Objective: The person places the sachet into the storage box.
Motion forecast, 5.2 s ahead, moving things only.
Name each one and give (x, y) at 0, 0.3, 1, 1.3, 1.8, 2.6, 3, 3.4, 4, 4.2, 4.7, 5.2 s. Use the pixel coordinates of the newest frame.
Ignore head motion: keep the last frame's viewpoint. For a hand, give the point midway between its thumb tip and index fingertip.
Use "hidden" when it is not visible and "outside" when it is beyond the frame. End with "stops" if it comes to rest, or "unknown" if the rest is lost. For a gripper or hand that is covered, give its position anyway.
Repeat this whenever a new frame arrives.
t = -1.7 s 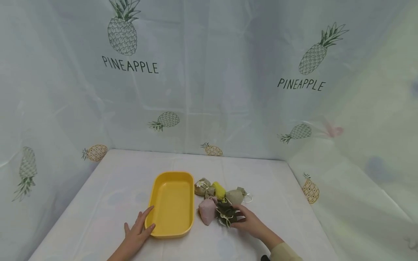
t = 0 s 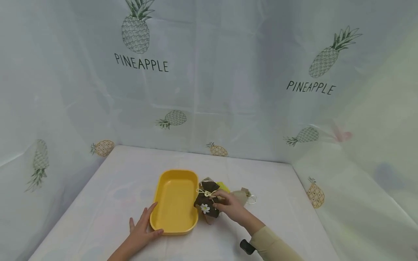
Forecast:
dark brown sachet: (208, 200) (193, 199) (175, 189) (174, 183) stops
right hand: (212, 205) (197, 204) (178, 192) (177, 185) (174, 182) (175, 183) (177, 184) (180, 185) (197, 192) (203, 198) (211, 210) (216, 213)

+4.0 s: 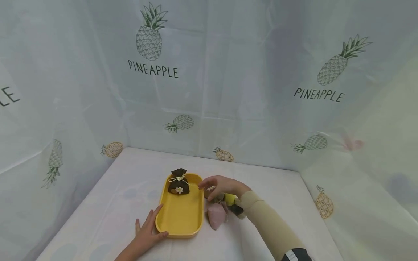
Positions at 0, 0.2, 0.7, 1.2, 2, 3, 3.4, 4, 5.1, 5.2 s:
pink sachet: (216, 215) (216, 215) (216, 215) (221, 217) (225, 221) (227, 223) (220, 215) (212, 193) (193, 180) (193, 180)
right hand: (203, 196) (209, 201) (217, 214) (222, 218) (227, 225) (230, 229) (225, 222) (215, 200) (196, 185) (196, 185)

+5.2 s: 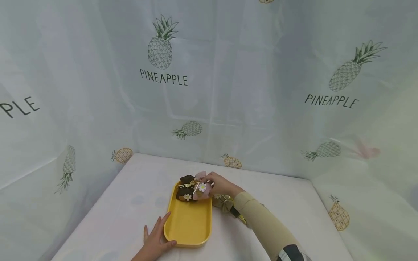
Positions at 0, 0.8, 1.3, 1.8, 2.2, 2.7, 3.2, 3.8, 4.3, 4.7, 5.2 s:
beige sachet: (257, 212) (257, 212) (257, 212) (257, 212) (257, 212) (257, 212) (257, 212) (254, 213) (260, 218) (265, 222) (267, 227)
right hand: (204, 192) (205, 190) (205, 191) (205, 194) (207, 194) (218, 197) (237, 204) (252, 215) (263, 220) (267, 224) (269, 231)

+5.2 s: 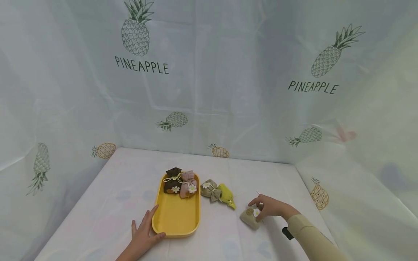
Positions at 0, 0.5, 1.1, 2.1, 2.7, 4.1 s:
beige sachet: (251, 216) (250, 217) (232, 204) (188, 191) (175, 192) (169, 197)
right hand: (255, 217) (253, 219) (235, 206) (189, 191) (174, 193) (169, 201)

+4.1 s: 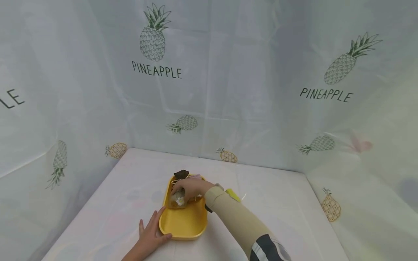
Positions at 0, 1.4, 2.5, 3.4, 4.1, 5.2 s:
yellow sachet: (233, 195) (233, 195) (234, 201) (234, 193) (227, 190) (194, 193)
right hand: (177, 202) (222, 196) (235, 207) (236, 199) (234, 187) (198, 187)

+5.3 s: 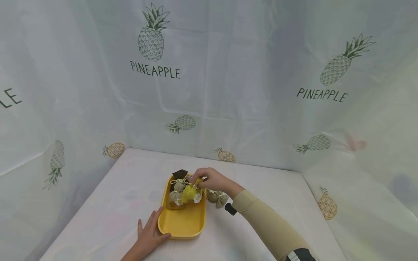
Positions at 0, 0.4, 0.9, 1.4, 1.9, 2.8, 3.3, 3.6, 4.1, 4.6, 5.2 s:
yellow sachet: (191, 194) (191, 199) (192, 202) stops
beige sachet: (216, 197) (216, 197) (216, 197) (216, 197) (216, 197) (216, 197) (217, 194) (218, 193) (222, 193) (219, 190) (207, 193)
right hand: (195, 188) (193, 195) (196, 197) (195, 197) (203, 193) (222, 202) (221, 205) (222, 204) (227, 195) (227, 190) (214, 192)

